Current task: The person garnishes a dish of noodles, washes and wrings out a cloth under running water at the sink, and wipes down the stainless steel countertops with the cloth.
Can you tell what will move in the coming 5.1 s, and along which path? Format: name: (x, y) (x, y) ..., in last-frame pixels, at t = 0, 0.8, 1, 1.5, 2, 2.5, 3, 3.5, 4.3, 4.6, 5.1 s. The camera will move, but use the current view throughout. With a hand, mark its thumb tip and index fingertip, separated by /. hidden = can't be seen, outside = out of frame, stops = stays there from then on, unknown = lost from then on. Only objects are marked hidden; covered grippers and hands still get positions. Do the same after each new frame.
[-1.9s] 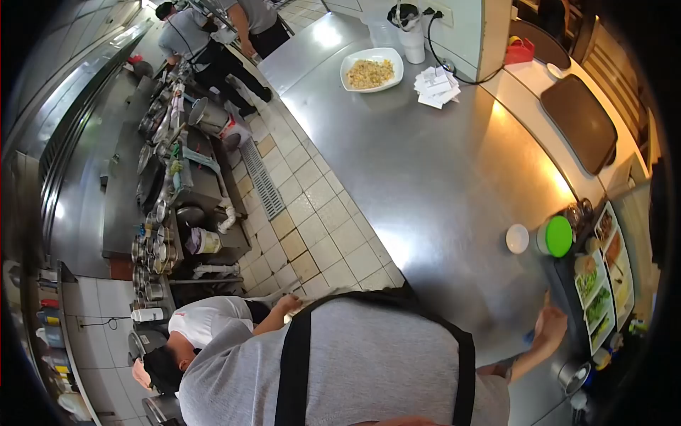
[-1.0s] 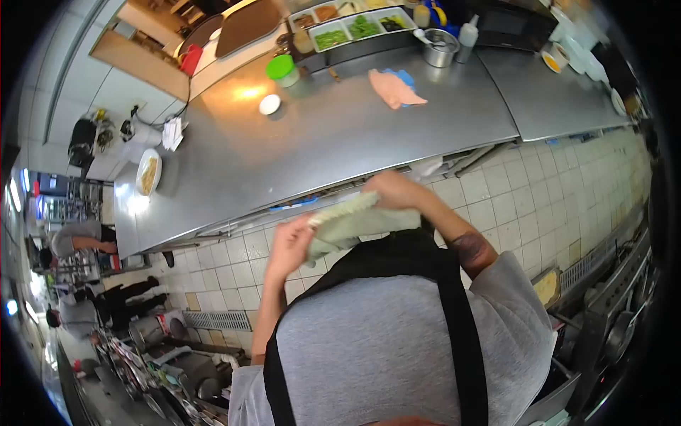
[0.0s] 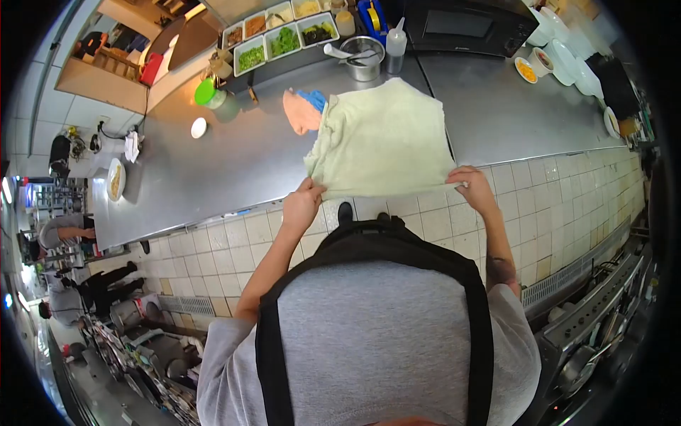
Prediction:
pale green cloth: (383, 138) (385, 124) (384, 124) (356, 130) (358, 130) (369, 124) (357, 125) stops
pale green cloth: (316, 162) (311, 161) (263, 188) (219, 260) (232, 236) (237, 245) (208, 206) (270, 173) (270, 171) (250, 160) (224, 155)
left hand: (320, 196)/(322, 190) (290, 147)/(274, 137) (235, 226)/(229, 223) (198, 248)/(200, 251) (210, 236)/(210, 239) (216, 241)/(211, 241) (183, 243)/(188, 208) (223, 210)/(212, 203) (250, 199)/(245, 206) (209, 193)/(208, 197) (207, 211)/(203, 220)
right hand: (459, 189)/(450, 182) (439, 121)/(454, 121) (435, 121)/(448, 120) (366, 133)/(368, 118) (342, 121)/(348, 119) (410, 117)/(405, 110) (301, 156)/(290, 145) (294, 140)/(291, 138) (297, 126)/(290, 119) (280, 102)/(276, 97) (286, 137)/(282, 132)

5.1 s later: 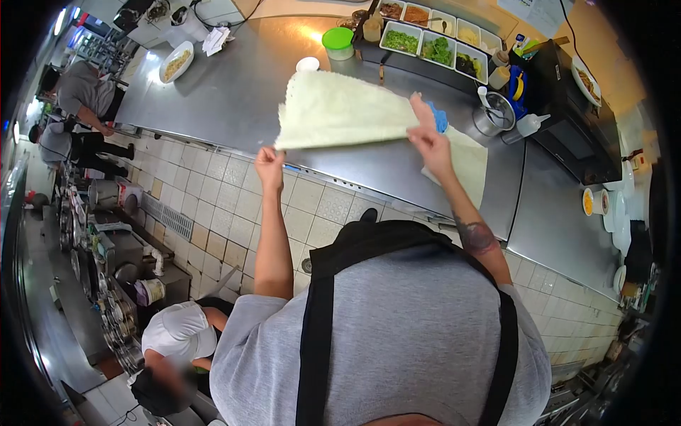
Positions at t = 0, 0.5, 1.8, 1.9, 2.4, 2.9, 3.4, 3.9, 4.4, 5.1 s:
pale green cloth: (463, 165) (463, 165) (463, 165) (463, 165) (463, 165) (463, 165) (463, 165) (463, 165) (388, 236) (427, 193)
pale green cloth: (343, 112) (351, 127) (346, 142) (344, 141) (316, 138) (359, 132) (504, 194) (533, 186) stops
left hand: (282, 150)/(273, 156) (291, 141)/(286, 142) (277, 177)/(274, 170) (281, 175)/(278, 168) (278, 183)/(276, 175) (347, 126)/(353, 125) (509, 156)/(519, 172) unknown
right hand: (413, 138)/(411, 131) (404, 135)/(407, 128) (394, 149)/(406, 152) (382, 140)/(393, 143) (327, 132)/(337, 131) (353, 138)/(355, 143) (527, 192)/(539, 187) (522, 189)/(536, 169) (413, 224)/(401, 216) (434, 196)/(436, 183)

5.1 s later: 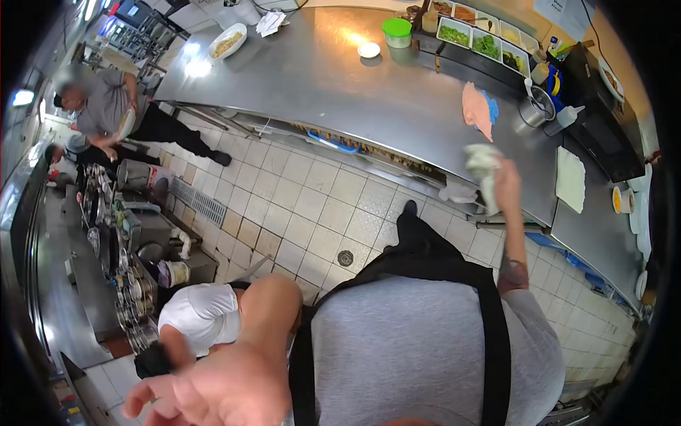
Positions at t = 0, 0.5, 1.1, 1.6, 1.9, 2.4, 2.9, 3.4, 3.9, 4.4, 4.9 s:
pale green cloth: (484, 173) (547, 160) stops
white square bowl of noodles: (127, 124) (127, 124) (127, 124) outside (331, 26) (419, 64) (432, 77) stops
left hand: outside (284, 101)/(282, 89) (245, 98)/(245, 105) (285, 79)/(294, 78) (323, 91)/(330, 95) (397, 94)/(404, 102) (393, 85)/(393, 89) (327, 84)/(327, 85) (330, 84)/(332, 86) (369, 84)/(373, 86) (410, 95)/(415, 101)
right hand: (494, 171)/(495, 159) (476, 45)/(483, 49) (467, 35)/(472, 38) (472, 38)/(475, 43) (477, 33)/(479, 38) (452, 64)/(452, 63) (473, 34)/(474, 35) (441, 3)/(443, 3) (441, 4)/(441, 3) (452, 16)/(451, 15) (472, 67)/(474, 65)

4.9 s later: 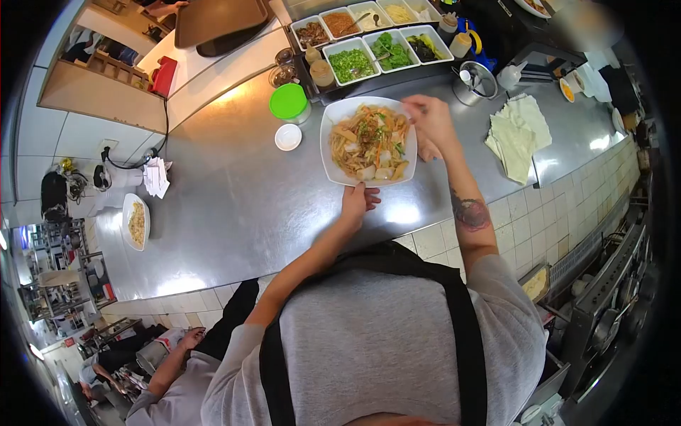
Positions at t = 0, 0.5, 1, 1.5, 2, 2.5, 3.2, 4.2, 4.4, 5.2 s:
white square bowl of noodles: (369, 142) (354, 159) (352, 164) (353, 159) (353, 159) (352, 158) (325, 194) (269, 199) (256, 188) (218, 71)
pink cloth: (428, 148) (428, 148) (426, 138) (397, 123) (383, 124) (398, 154) (433, 151) (437, 145) stops
small wooden-handled utensil: (350, 107) (350, 107) (350, 107) (350, 107) (350, 107) (350, 107) (350, 107) (277, 155) (268, 143) (234, 41)
left hand: (362, 183)/(367, 181) (308, 162)/(308, 158) (305, 153)/(304, 148) (308, 139)/(314, 136) (309, 143)/(314, 133) (309, 142)/(311, 134) (286, 218)/(279, 208) (276, 243)/(287, 231) (261, 227)/(263, 216) (167, 131)/(167, 135)
right hand: (409, 110)/(406, 103) (460, 124)/(462, 119) (451, 148)/(455, 147) (388, 92)/(384, 90) (382, 126)/(378, 127) (407, 151)/(396, 147) (416, 109)/(417, 103) (270, 151)/(272, 142) (287, 145)/(292, 124) (388, 161)/(388, 158)

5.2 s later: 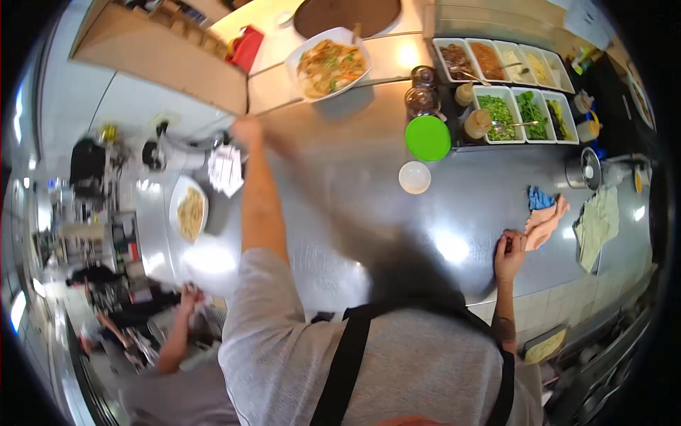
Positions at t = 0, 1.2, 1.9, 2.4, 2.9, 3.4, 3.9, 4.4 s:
pink cloth: (545, 223) (541, 224) (543, 190) (544, 283) (541, 312) (485, 150) (546, 318) (507, 185)
blue cloth: (539, 198) (539, 198) (541, 223) (553, 290) (544, 318) (512, 190) (554, 316) (504, 212)
left hand: (248, 117)/(247, 122) (244, 165)/(226, 152) (381, 278)/(380, 260) (393, 297)/(396, 281) (423, 269)/(425, 249) stops
right hand: (506, 235)/(507, 232) (553, 224)/(559, 221) (553, 199)/(554, 188) (557, 281)/(544, 284) (553, 311)/(546, 307) (499, 182)/(499, 171) (551, 303)/(549, 302) (583, 243)/(597, 233)

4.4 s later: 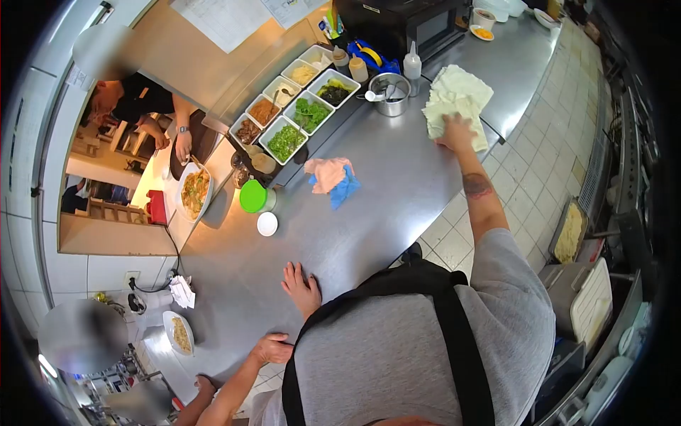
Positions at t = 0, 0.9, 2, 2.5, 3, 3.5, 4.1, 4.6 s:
pale green cloth: (453, 119) (446, 153) (401, 205) (401, 205) (407, 199) (411, 200) (399, 202) (492, 258)
left hand: (311, 277)/(298, 264) (265, 205)/(251, 194) (172, 289)/(169, 287) (167, 293)/(165, 296) (178, 288)/(171, 301) (178, 289)/(173, 298) (203, 295)/(196, 309) (407, 238)/(398, 223)
right hand: (438, 139)/(445, 116) (464, 160)/(461, 152) (386, 234)/(387, 220) (382, 236)/(384, 224) (385, 227)/(391, 217) (387, 224)/(395, 215) (393, 233)/(390, 217) (508, 255)/(502, 249)

